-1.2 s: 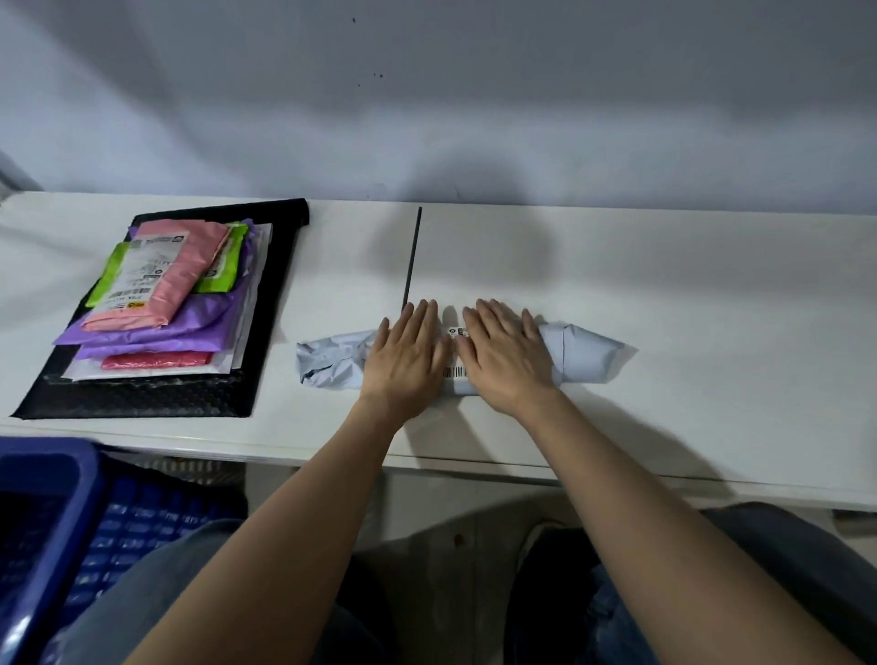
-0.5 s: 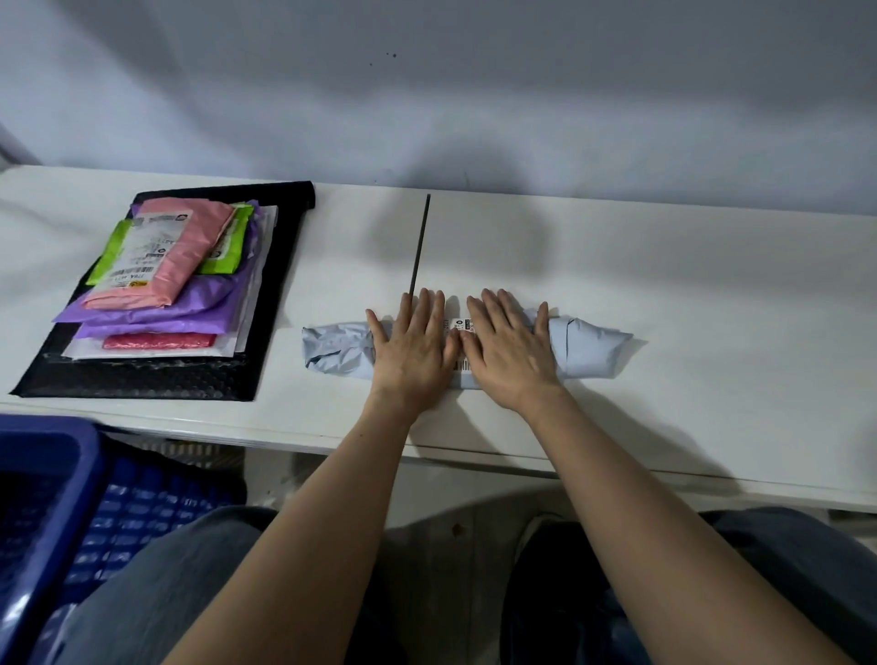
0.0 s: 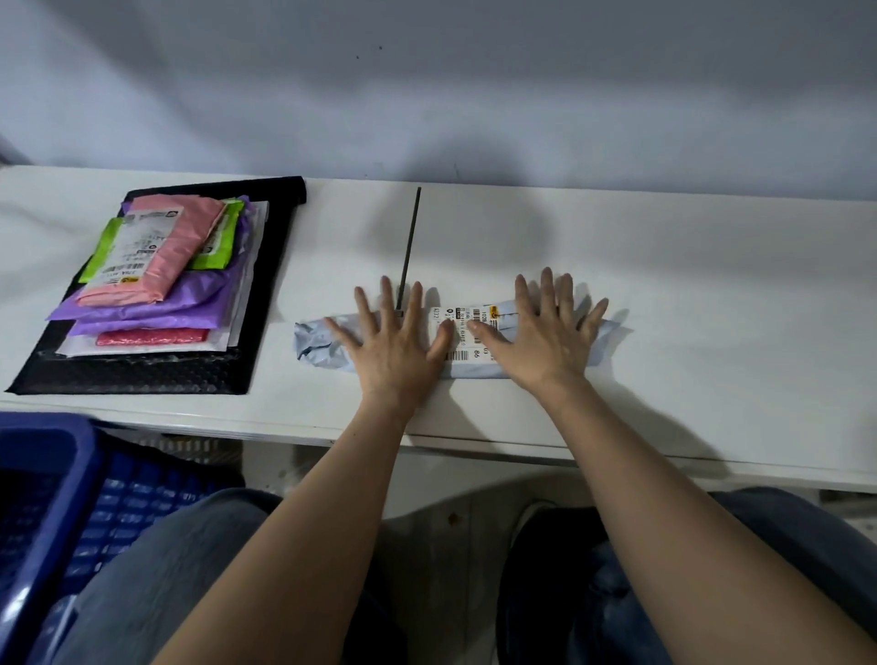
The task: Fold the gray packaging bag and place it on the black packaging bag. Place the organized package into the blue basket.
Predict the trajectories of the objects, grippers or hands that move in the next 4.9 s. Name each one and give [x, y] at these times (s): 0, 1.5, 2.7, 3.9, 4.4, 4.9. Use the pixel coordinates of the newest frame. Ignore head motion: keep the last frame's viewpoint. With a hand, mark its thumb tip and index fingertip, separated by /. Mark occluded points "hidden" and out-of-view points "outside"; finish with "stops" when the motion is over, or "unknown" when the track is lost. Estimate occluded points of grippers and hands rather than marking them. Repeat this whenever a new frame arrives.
long gray packaging bag: [460, 340] [402, 263] [255, 272] [244, 262] [143, 241] outside
stack of colorful mailers with black packaging bag: [160, 281] [160, 281] [160, 281] [170, 294] [62, 287] outside
left hand: [447, 320]/[414, 279] [357, 252]/[342, 273] [127, 223]/[129, 211] [126, 274]/[55, 287] [1, 265]/outside outside
right hand: [474, 321]/[522, 274] [395, 241]/[424, 243] [258, 263]/[289, 253] [152, 258]/[263, 241] [66, 263]/[169, 206] outside

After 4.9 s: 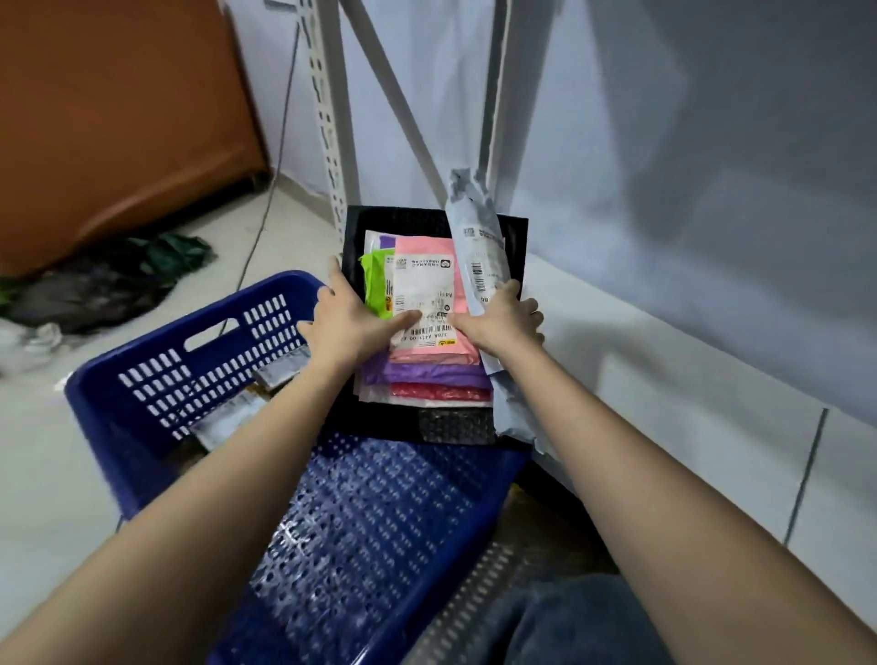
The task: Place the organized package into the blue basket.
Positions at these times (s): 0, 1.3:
long gray packaging bag: [491, 304] [370, 473]
stack of colorful mailers with black packaging bag: [428, 322] [343, 515]
left hand: [422, 311]/[331, 255] [346, 520]/[279, 522]
right hand: [446, 315]/[506, 291] [361, 510]/[387, 450]

